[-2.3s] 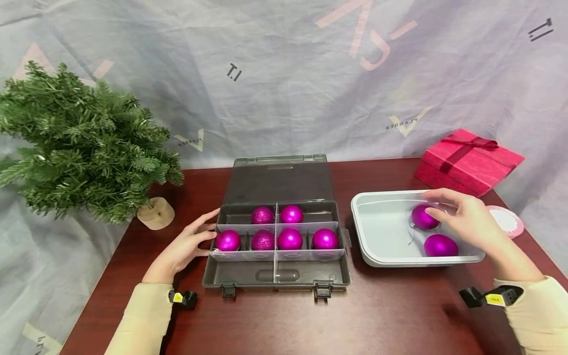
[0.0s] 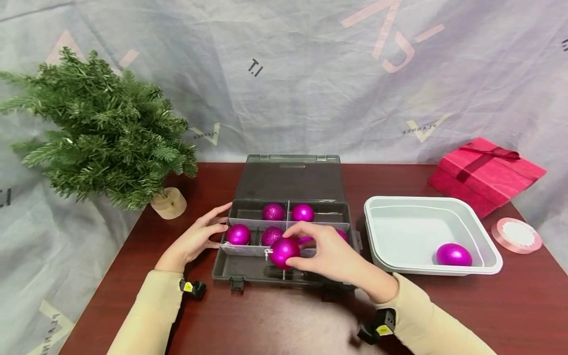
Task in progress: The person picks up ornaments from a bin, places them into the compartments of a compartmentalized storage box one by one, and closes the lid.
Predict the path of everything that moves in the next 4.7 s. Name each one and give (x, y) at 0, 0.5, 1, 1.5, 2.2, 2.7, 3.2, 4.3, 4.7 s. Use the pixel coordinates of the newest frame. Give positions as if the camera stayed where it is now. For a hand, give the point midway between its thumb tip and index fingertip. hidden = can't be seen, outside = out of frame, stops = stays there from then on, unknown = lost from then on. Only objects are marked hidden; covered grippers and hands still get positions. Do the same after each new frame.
magenta ball ornament: (285, 252) (263, 262) (258, 264) stops
magenta ball ornament: (453, 255) (453, 255) (453, 255) (453, 255) (453, 255) (453, 255) (454, 255) (432, 234) (402, 228)
right hand: (287, 250) (264, 261) (258, 263) (263, 258) (376, 222) (441, 218) (449, 241) (436, 233) (408, 229)

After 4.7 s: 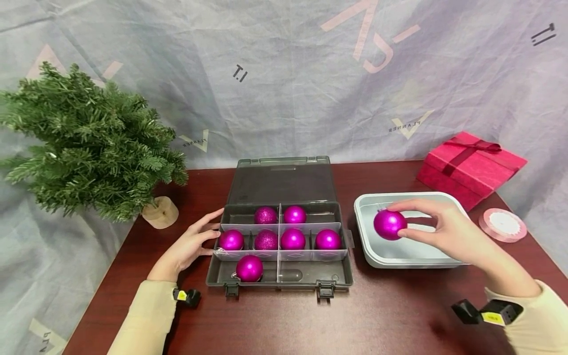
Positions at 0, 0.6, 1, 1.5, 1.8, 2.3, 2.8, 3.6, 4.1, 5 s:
magenta ball ornament: (390, 224) (323, 256) (308, 267) stops
translucent gray storage box lid: (282, 180) (282, 180) (282, 180) (282, 180) (282, 180) (282, 180) (282, 180) (282, 180) (281, 181) (279, 168)
left hand: (224, 221) (224, 221) (224, 221) (224, 221) (224, 220) (222, 211) (222, 182) (228, 181) (229, 183) (224, 174)
right hand: (396, 225) (326, 255) (310, 266) (312, 268) (312, 265) (318, 250) (333, 195) (344, 168) (339, 175) (341, 166)

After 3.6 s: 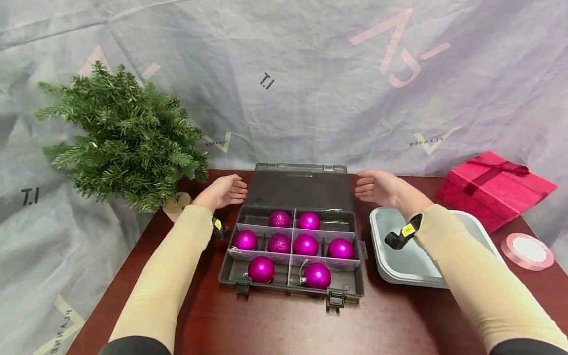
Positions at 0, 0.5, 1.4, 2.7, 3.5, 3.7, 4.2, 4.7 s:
translucent gray storage box lid: (299, 187) (299, 186) (298, 174) (298, 172) (296, 178) (296, 182) (295, 194) (292, 220)
left hand: (245, 183) (247, 185) (243, 175) (234, 163) (228, 166) (227, 169) (221, 186) (219, 216)
right hand: (362, 178) (355, 185) (359, 176) (368, 166) (373, 168) (373, 173) (373, 197) (375, 230)

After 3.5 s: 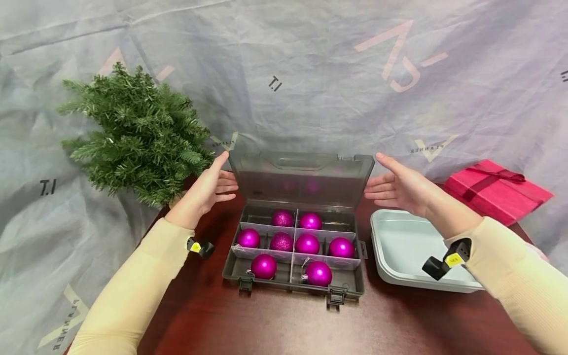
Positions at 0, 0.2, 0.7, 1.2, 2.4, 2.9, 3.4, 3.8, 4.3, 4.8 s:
translucent gray storage box lid: (301, 178) (301, 182) (299, 194) (295, 218) (296, 244) stops
left hand: (235, 166) (234, 168) (228, 184) (225, 213) (235, 253) (286, 264) (332, 289) (330, 293) stops
right hand: (375, 171) (374, 176) (374, 199) (375, 230) (364, 275) (375, 300) (358, 306) (353, 306) (351, 312) (344, 293)

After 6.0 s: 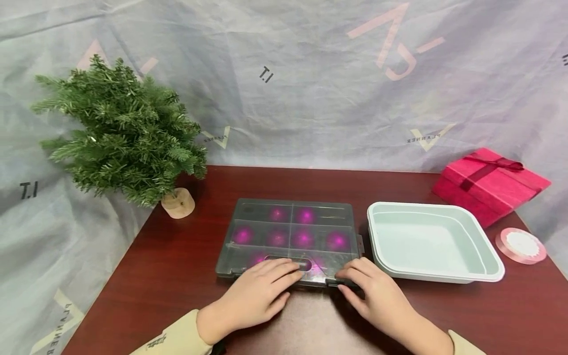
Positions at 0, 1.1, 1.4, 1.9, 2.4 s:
left hand: (299, 285) (236, 272) stops
right hand: (338, 282) (258, 300) (249, 295) (244, 296) (242, 294)

